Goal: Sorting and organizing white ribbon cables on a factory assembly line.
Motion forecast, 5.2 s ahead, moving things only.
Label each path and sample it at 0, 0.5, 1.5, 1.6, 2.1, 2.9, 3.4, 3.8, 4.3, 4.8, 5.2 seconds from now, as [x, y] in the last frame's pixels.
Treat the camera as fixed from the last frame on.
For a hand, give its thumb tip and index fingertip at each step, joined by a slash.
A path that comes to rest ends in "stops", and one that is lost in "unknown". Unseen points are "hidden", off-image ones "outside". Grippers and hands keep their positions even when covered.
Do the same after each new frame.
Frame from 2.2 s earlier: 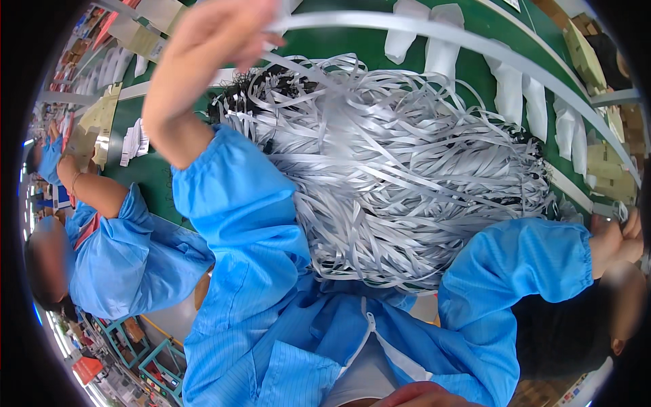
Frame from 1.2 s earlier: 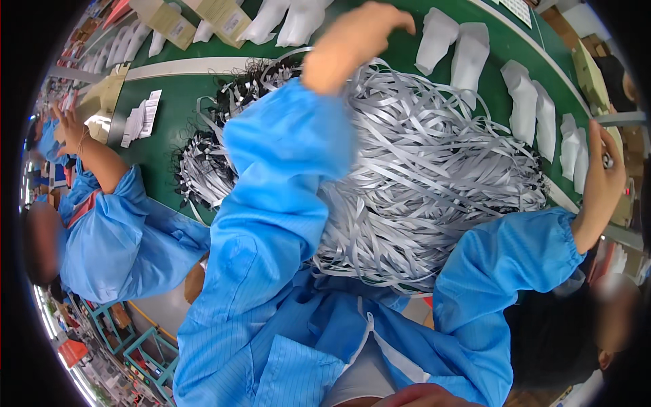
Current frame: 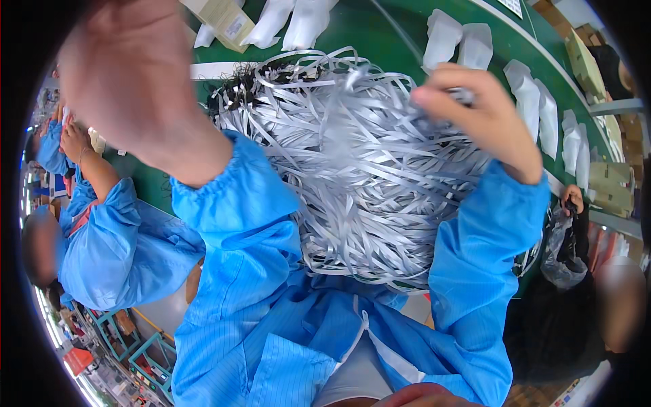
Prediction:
white ribbon lanyard with black clip: [460, 96] [379, 20] [585, 140] [574, 129] [447, 99] [452, 129] [537, 91] [472, 99] [505, 99] [555, 120] [542, 62]
small beige cardboard box: [226, 20] [226, 20] [226, 20] [226, 20] [226, 20] [226, 20] [226, 20] [226, 20] [226, 20] outside [534, 75]
right hand: [429, 94]/[429, 97] [613, 140]/[609, 126] [567, 110]/[568, 108] [550, 98]/[553, 97] [419, 85]/[405, 68] [609, 199]/[599, 209] [511, 66]/[512, 65] [455, 99]/[463, 102] [490, 87]/[486, 97] [620, 97]/[580, 98] [586, 75]/[562, 50]

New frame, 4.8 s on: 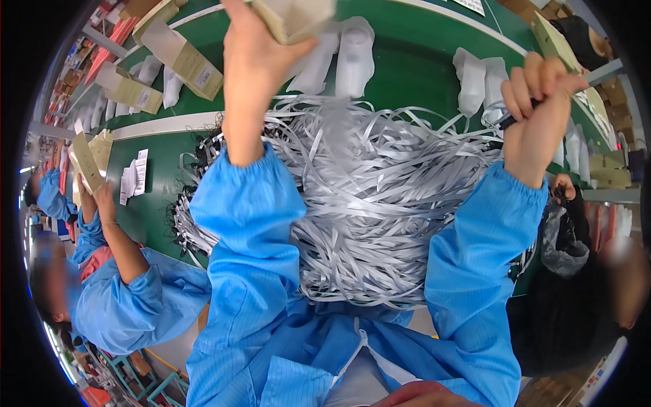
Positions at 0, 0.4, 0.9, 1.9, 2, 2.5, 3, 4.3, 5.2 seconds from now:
white ribbon lanyard with black clip: [514, 117] [475, 69] hidden hidden hidden hidden hidden hidden hidden
white ribbon lanyard with black clip: hidden hidden hidden hidden hidden [430, 95] [480, 117] [461, 97] [406, 64]
small beige cardboard box: [295, 15] [452, 98] [443, 66] [446, 66] [456, 59] [521, 78] stops
left hand: [328, 24]/outside [437, 81]/outside [418, 98]/[399, 36] [384, 159]/[397, 143] [386, 159]/[402, 138] [424, 123]/[419, 81] [378, 129]/[374, 135] [480, 137]/[479, 105] outside/[421, 34]
right hand: [579, 70]/[537, 87] [521, 67]/[498, 47] [476, 52]/[483, 41] [468, 68]/[465, 53] [445, 90]/[436, 78] [437, 93]/[434, 98] [617, 127]/[597, 96] [487, 76]/[472, 77] [408, 88]/[403, 72]

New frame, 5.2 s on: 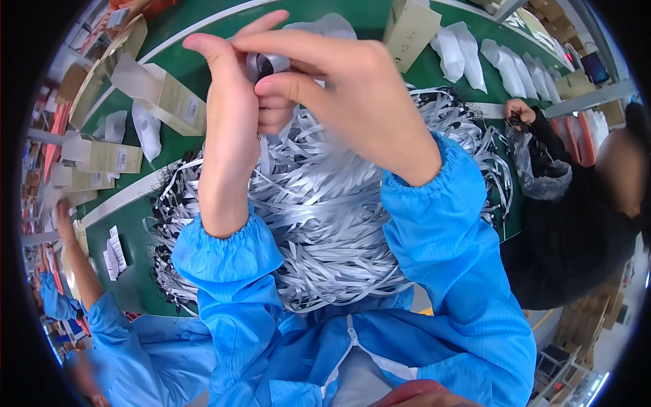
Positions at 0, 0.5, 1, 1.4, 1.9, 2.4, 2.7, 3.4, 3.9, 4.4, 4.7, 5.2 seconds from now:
white ribbon lanyard with black clip: [264, 67] [251, 72] [131, 71] [164, 70] hidden hidden hidden hidden hidden hidden hidden hidden
white ribbon lanyard with black clip: hidden hidden hidden hidden hidden hidden hidden [212, 66] [319, 96] [369, 53] [311, 66] [217, 110]
small beige cardboard box: [175, 102] [175, 102] [175, 102] [189, 96] [223, 51] [294, 49] stops
right hand: [265, 92]/[258, 79] [277, 37]/[258, 31] [137, 22]/[134, 22] [154, 71]/[152, 61] [217, 11]/outside [303, 13]/outside [316, 67]/[331, 66] [223, 32]/[236, 27] [283, 8]/[297, 46] outside outside [208, 154]/[224, 148]

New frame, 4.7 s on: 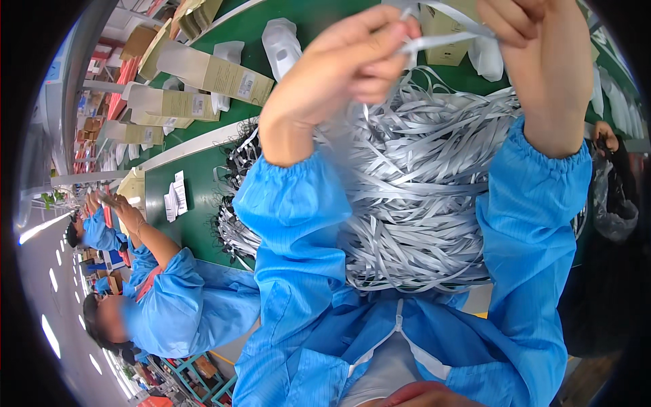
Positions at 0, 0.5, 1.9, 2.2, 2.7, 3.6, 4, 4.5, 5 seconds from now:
white ribbon lanyard with black clip: [442, 39] [326, 65] [443, 27] hidden hidden hidden hidden hidden hidden
white ribbon lanyard with black clip: hidden hidden hidden hidden hidden [375, 52] [270, 33] [522, 4] [507, 67]
small beige cardboard box: [234, 79] [234, 79] [369, 29] [393, 29] [394, 24] [506, 16] stops
left hand: [385, 40]/[423, 34] outside [377, 42]/outside [421, 56]/outside [417, 12]/outside [398, 11]/[396, 11] [64, 132]/[85, 53] [222, 10]/[246, 7] [480, 106]/[470, 120]

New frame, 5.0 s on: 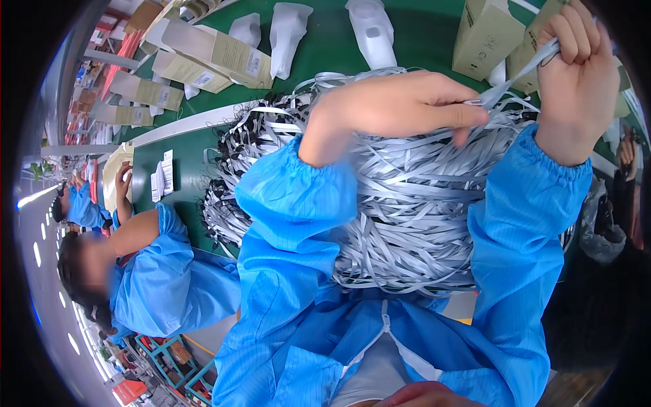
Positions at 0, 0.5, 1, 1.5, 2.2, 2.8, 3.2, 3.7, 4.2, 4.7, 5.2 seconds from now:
white ribbon lanyard with black clip: [514, 79] [461, 15] [506, 7] [497, 23] hidden hidden hidden hidden hidden hidden hidden
white ribbon lanyard with black clip: hidden hidden hidden hidden hidden hidden [402, 40] [226, 34] [482, 18] [457, 92] [483, 64]
small beige cardboard box: [239, 59] [239, 59] [239, 59] [321, 12] [379, 37] [400, 25] [403, 32] stops
left hand: [482, 113]/[471, 128] outside/[412, 12] outside outside outside [387, 59]/[373, 61] [384, 28]/[380, 24] [98, 82]/[108, 55] [392, 71]/[393, 54] [452, 154]/[482, 40] [498, 114]/[501, 84]

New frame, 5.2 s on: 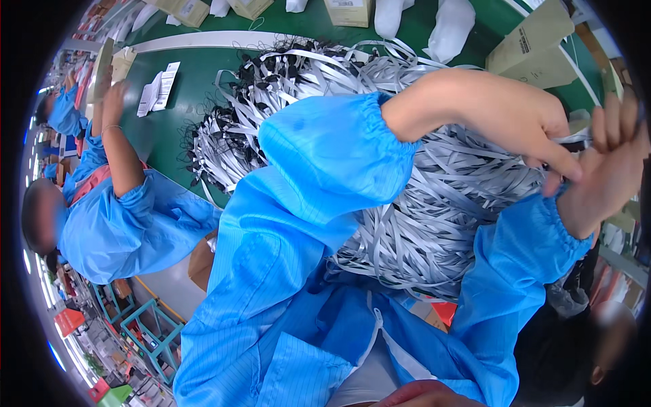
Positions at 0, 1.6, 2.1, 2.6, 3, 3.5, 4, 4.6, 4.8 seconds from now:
white ribbon lanyard with black clip: [576, 137] [591, 66] [573, 79] [561, 73] [559, 73] hidden hidden hidden hidden
small beige cardboard box: [348, 10] [348, 10] [348, 10] [348, 10] [348, 10] [453, 57] [495, 83] [508, 72] [510, 67]
left hand: [563, 179]/[565, 148] outside outside outside [447, 5]/outside [486, 37]/outside [512, 77]/outside [505, 82]/outside [507, 90]/outside

